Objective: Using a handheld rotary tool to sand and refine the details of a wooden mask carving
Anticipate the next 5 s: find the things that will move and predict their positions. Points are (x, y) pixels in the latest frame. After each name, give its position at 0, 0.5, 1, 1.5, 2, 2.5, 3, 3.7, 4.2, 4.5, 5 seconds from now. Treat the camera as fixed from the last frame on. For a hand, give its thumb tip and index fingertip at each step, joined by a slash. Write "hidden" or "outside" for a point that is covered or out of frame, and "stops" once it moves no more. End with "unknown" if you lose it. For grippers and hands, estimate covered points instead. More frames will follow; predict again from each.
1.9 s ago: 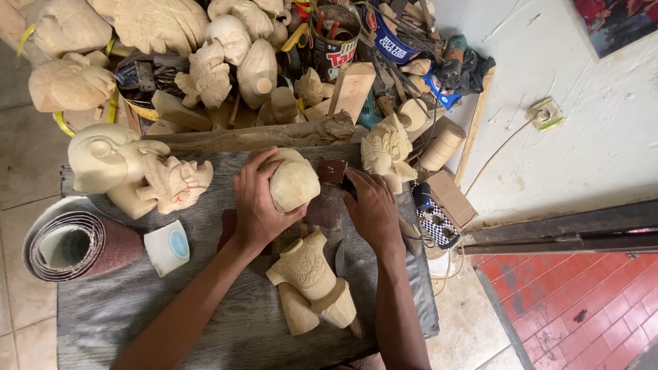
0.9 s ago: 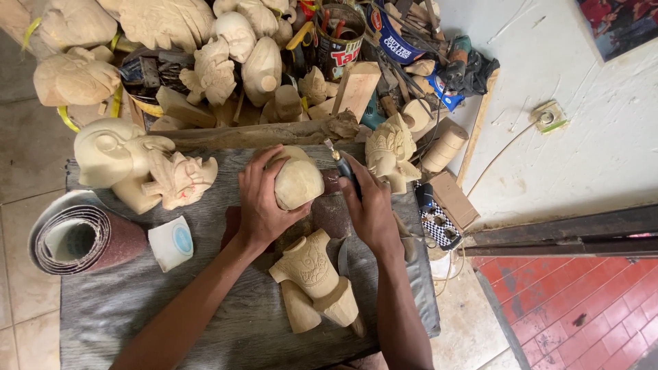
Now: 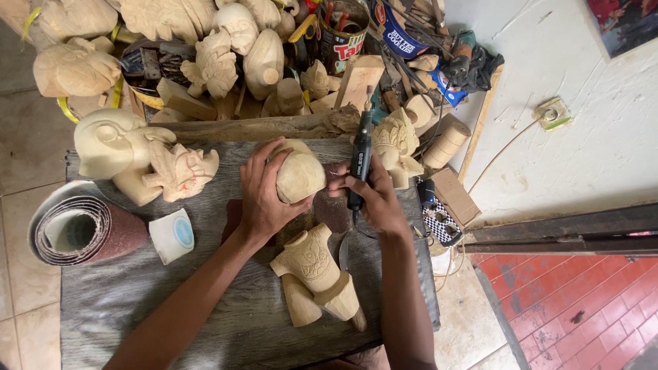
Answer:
rounded pale wooden head carving: (298, 173) (297, 166) (290, 160) (281, 150) stops
black handheld rotary tool: (361, 156) (340, 158) (339, 158) (335, 166) (330, 172) (325, 173) (323, 173) (324, 172) (323, 174) (322, 180) (320, 186)
left hand: (313, 190)/(290, 151) (309, 188)/(290, 144) (303, 183)/(280, 140) (298, 169)/(269, 132) stops
right hand: (350, 179)/(357, 141) (343, 194)/(339, 142) (339, 188)/(342, 139) (339, 183)/(337, 160) (330, 186)/(326, 161) (327, 186)/(324, 158) (327, 185)/(323, 161) (327, 186)/(322, 161) (324, 189)/(320, 164) (319, 195)/(317, 171) (318, 199)/(315, 174)

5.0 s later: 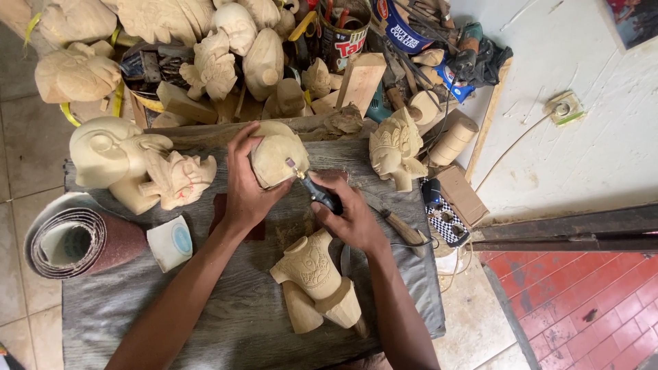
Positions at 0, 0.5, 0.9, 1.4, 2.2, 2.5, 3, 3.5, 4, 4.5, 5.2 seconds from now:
black handheld rotary tool: (318, 192) (321, 188) (316, 192) (319, 191) (322, 179) stops
right hand: (316, 206)/(312, 180) (319, 202)/(314, 177) (315, 208)/(311, 183) (318, 208)/(313, 181) (323, 191)/(318, 169) (322, 188)/(319, 162) (321, 193)/(318, 168) (321, 190)/(316, 165) (321, 186)/(317, 159) (321, 194)/(317, 167) (322, 190)/(317, 167)

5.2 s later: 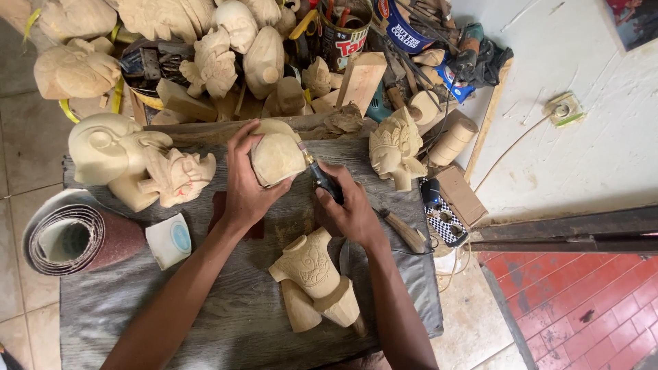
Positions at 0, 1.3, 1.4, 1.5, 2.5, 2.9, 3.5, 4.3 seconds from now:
right hand: (322, 189)/(317, 165) (316, 203)/(312, 178) (314, 203)/(310, 178) (317, 200)/(313, 176) (318, 197)/(312, 172) (319, 189)/(316, 162) (317, 193)/(314, 168) (317, 196)/(314, 171)

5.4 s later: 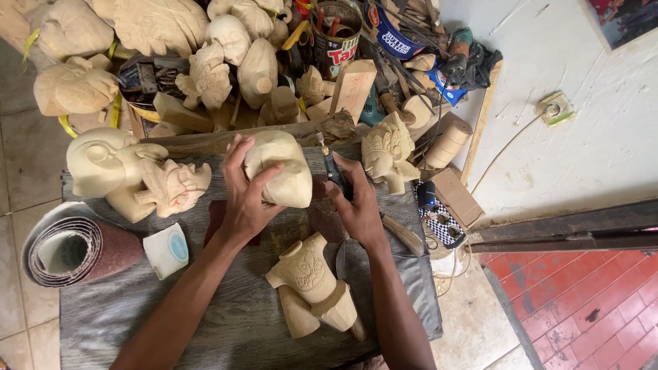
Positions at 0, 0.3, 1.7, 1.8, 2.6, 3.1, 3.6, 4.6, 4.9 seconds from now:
rounded pale wooden head carving: (280, 169) (282, 164) (265, 162) (266, 162) (276, 160) stops
black handheld rotary tool: (333, 171) (332, 170) (326, 177) (323, 177) (320, 186) stops
left hand: (298, 191)/(278, 164) (294, 188)/(290, 167) (284, 179)/(231, 144) (281, 184)/(234, 140) (288, 183)/(250, 141) (289, 179)/(248, 144) (289, 179)/(252, 145) (289, 181)/(250, 141) (296, 186)/(248, 141)
right hand: (331, 185)/(334, 159) (331, 186)/(332, 159) (323, 193)/(324, 166) (321, 193)/(321, 166) (313, 200)/(307, 175) (313, 199)/(308, 174) (312, 205)/(305, 180) (315, 194)/(310, 172) (313, 194)/(307, 172)

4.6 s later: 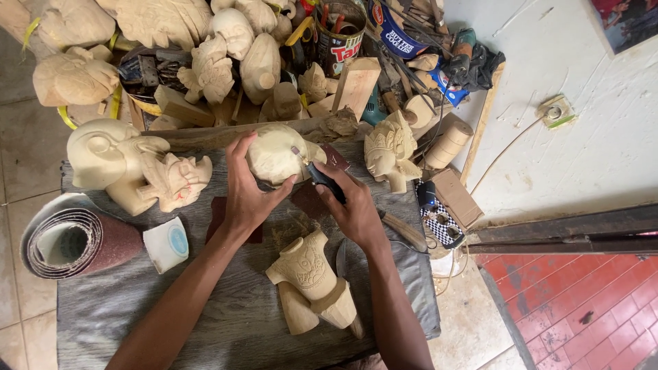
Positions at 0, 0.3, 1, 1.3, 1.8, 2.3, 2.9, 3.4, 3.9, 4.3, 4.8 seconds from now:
left hand: (292, 177)/(254, 135) (299, 182)/(252, 136) (295, 181)/(245, 138) (296, 183)/(252, 135) (299, 186)/(247, 135) (298, 187)/(244, 135) (295, 178)/(239, 133) stops

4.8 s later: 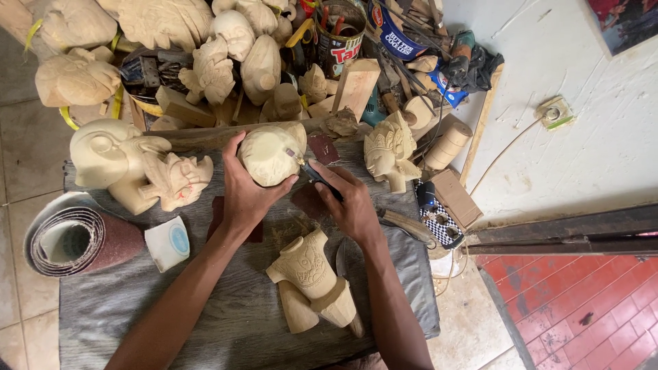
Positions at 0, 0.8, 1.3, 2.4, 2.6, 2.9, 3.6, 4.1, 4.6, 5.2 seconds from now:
black handheld rotary tool: (316, 177) (319, 172) (308, 183) (310, 178) (307, 183) (301, 192) (308, 190) (311, 185) (316, 183) (309, 190)
right hand: (319, 186)/(312, 161) (321, 180)/(317, 155) (309, 190)/(303, 163) (313, 186)/(307, 157) (309, 189)/(303, 161) (301, 199)/(292, 172) (305, 198)/(298, 173) (310, 194)/(303, 170) (317, 194)/(308, 168) (308, 201)/(299, 175)

